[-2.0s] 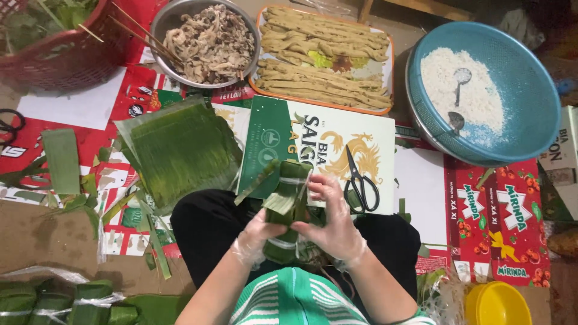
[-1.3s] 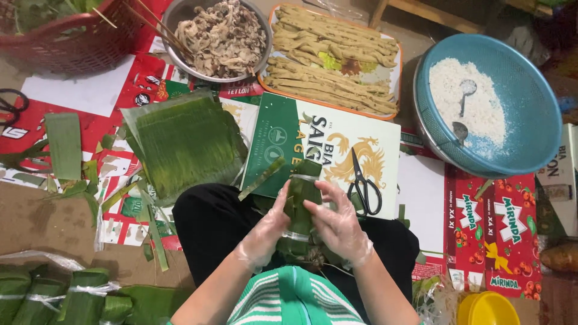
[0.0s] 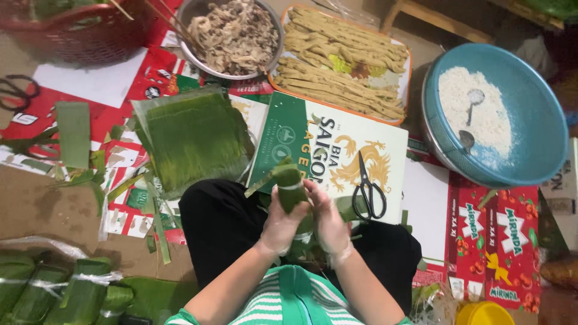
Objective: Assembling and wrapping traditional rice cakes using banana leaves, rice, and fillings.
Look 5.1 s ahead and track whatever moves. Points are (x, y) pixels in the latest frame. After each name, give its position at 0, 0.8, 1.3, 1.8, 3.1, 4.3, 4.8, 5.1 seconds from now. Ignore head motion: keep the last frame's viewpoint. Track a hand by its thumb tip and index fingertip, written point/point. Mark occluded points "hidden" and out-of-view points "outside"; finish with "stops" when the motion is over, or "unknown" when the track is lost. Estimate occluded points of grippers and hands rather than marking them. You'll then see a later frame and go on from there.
tied leaf-wrapped rice cake: (292, 197) (251, 216) (188, 257) (185, 259) hidden hidden hidden hidden
narrow banana leaf strip: (263, 180) (263, 180) (263, 180) (263, 180) (285, 157) (346, 227) hidden hidden
left hand: (316, 197)/(296, 179) (247, 227)/(248, 195) (190, 260)/(191, 227) (185, 254)/(196, 245) (292, 178)/(287, 164) (317, 245)/(317, 245) (331, 258)/(334, 224) (331, 227)/(329, 222)
right hand: (323, 198)/(303, 179) (263, 247)/(254, 229) (265, 249)/(255, 231) (243, 282)/(228, 260) (343, 170)/(344, 165) (368, 203)/(376, 206) (344, 244)/(348, 243) (441, 209)/(448, 202)

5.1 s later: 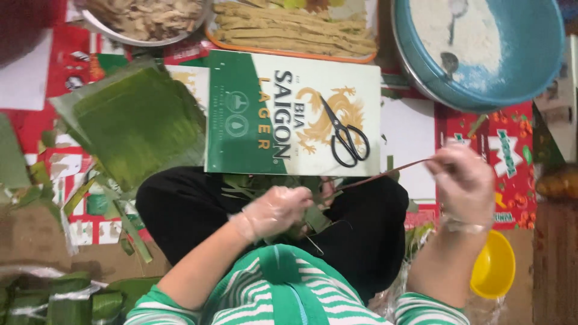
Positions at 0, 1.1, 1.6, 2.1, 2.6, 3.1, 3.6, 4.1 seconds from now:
thin red tying strip: (384, 173) (338, 122) (338, 122) (338, 122) (338, 122) (311, 120) (284, 119) (257, 117)
layered banana leaf sheets: (134, 125) (134, 125) (115, 95) (136, 112) (126, 90) (304, 117) (305, 120) (314, 120)
left hand: (306, 207)/(303, 203) (178, 132)/(163, 117) (177, 131)/(161, 114) (172, 131)/(158, 114) (153, 129)/(134, 104) (266, 124)/(266, 126) (255, 121)/(254, 117) (247, 116)/(247, 114)
right hand: (426, 167)/(432, 159) (176, 69)/(179, 74) (167, 72)/(164, 69) (194, 127)/(185, 117) (232, 101)/(228, 86) (334, 121)/(342, 114) (333, 121)/(340, 113) (430, 119)/(428, 129)

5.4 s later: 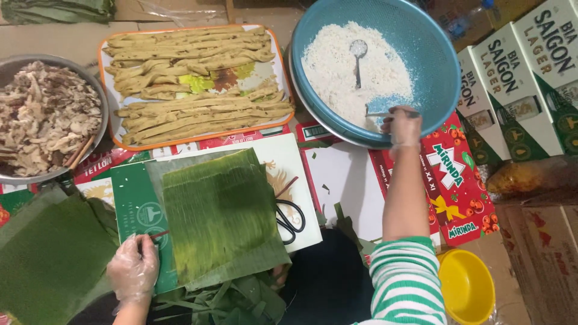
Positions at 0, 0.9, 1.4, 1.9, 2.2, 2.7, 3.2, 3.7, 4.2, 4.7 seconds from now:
thin red tying strip: (161, 234) (158, 232) (154, 234) (141, 239) stops
layered banana leaf sheets: (221, 218) (221, 218) (221, 218) (219, 208) (218, 208) (216, 210) (220, 207) (224, 206) (219, 205) (223, 209)
long-handled metal ladle: (383, 115) (397, 118) (410, 107) (287, 208) (257, 223) (272, 212) (260, 193) (255, 176) (277, 221) (255, 237)
scoop of white rice: hidden (364, 108) (358, 94) (233, 213) (214, 221) (210, 214) (216, 208) (220, 203) (212, 197) (205, 205)
left hand: (143, 240)/(146, 239) (142, 234)/(140, 234) (145, 232)/(142, 227) (225, 227)/(219, 206) (225, 226)/(220, 206) (216, 225)/(213, 209) (219, 221)/(215, 207) (219, 214)/(214, 201) (221, 229)/(224, 218) (191, 213)/(188, 203)
right hand: (397, 109)/(389, 107) (428, 124)/(419, 119) (451, 112)/(440, 106) (308, 218)/(300, 214) (267, 267)/(253, 259) (289, 253)/(280, 242) (280, 204)/(274, 202) (271, 187)/(267, 186) (298, 232)/(292, 229) (268, 294)/(253, 290)

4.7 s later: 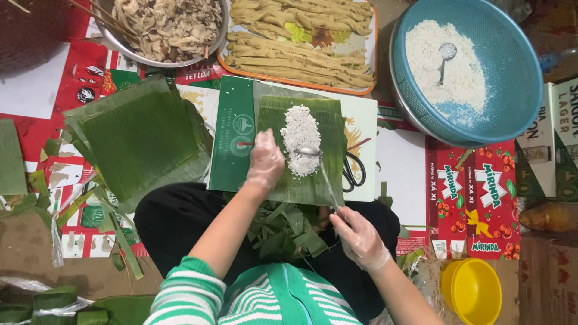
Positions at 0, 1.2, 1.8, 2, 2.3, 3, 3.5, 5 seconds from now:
long-handled metal ladle: (328, 183) (339, 181) (475, 95) (441, 104) (430, 107) stops
scoop of white rice: (301, 140) (302, 141) (310, 150) stops
short mung bean paste piece: hidden hidden hidden hidden hidden (304, 62) (306, 66) (331, 155)
left hand: (272, 150)/(271, 142) (286, 166)/(286, 163) (293, 145)/(287, 149) (293, 149)/(286, 150) (288, 169)/(285, 166) (289, 165)/(285, 163) (289, 162)/(285, 160) (282, 141)/(277, 142)
right hand: (336, 226)/(330, 216) (364, 195)/(357, 189) (478, 116)/(481, 108) (446, 128)/(447, 101) (373, 73)/(372, 64) (303, 73)/(306, 71) (306, 77)/(304, 71) (329, 167)/(336, 161)

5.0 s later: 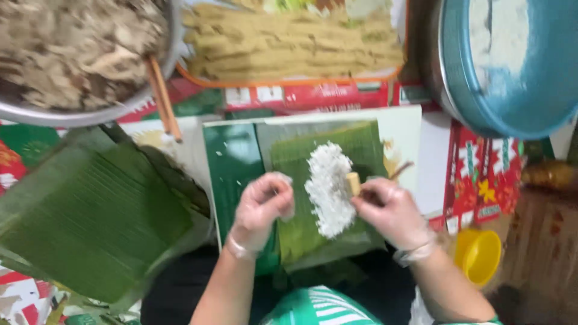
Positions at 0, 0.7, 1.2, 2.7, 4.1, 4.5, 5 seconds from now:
short mung bean paste piece: (353, 184) (336, 213) stops
long mung bean paste piece: hidden hidden (244, 8) (339, 187) (326, 174) stops
small mung bean paste piece: hidden hidden hidden hidden outside (221, 2) (222, 2)
left hand: (290, 193)/(284, 195) (287, 195)/(283, 202) (286, 204)/(281, 204) (332, 217)/(323, 212) (293, 181)/(286, 185) (293, 180)/(287, 182) (293, 180)/(288, 181)
right hand: (353, 203)/(359, 190) (340, 223)/(344, 222) (259, 25)/(254, 22) (344, 179)/(340, 178) (234, 10)/(237, 6) (227, 0)/outside (222, 21)/(219, 11)

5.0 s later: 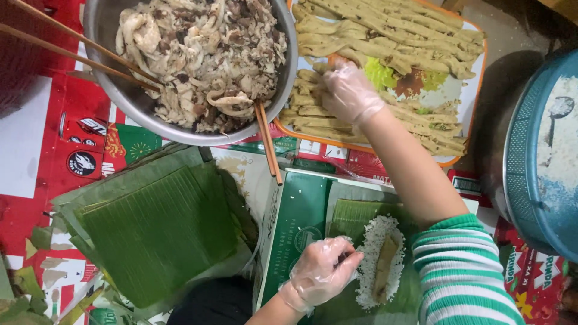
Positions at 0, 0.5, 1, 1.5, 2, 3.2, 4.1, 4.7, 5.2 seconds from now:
small mung bean paste piece: (327, 72) (342, 94) (390, 243) (375, 269) (378, 275) (366, 254) (368, 254) (373, 258) (372, 258)
left hand: (357, 257)/(352, 256) (358, 255)/(353, 254) (370, 268)/(372, 253) (362, 263)/(365, 247) (369, 278)/(372, 261) (363, 264)/(358, 238) (366, 265)/(361, 242) (369, 265)/(369, 248) (369, 268)/(371, 254)
right hand: (322, 87)/(321, 78) (346, 101)/(349, 100) (384, 256)/(391, 245) (372, 296)/(376, 271) (377, 289)/(381, 275) (405, 253)/(401, 217) (406, 241)/(399, 224) (383, 277)/(380, 265) (376, 267)/(378, 259)

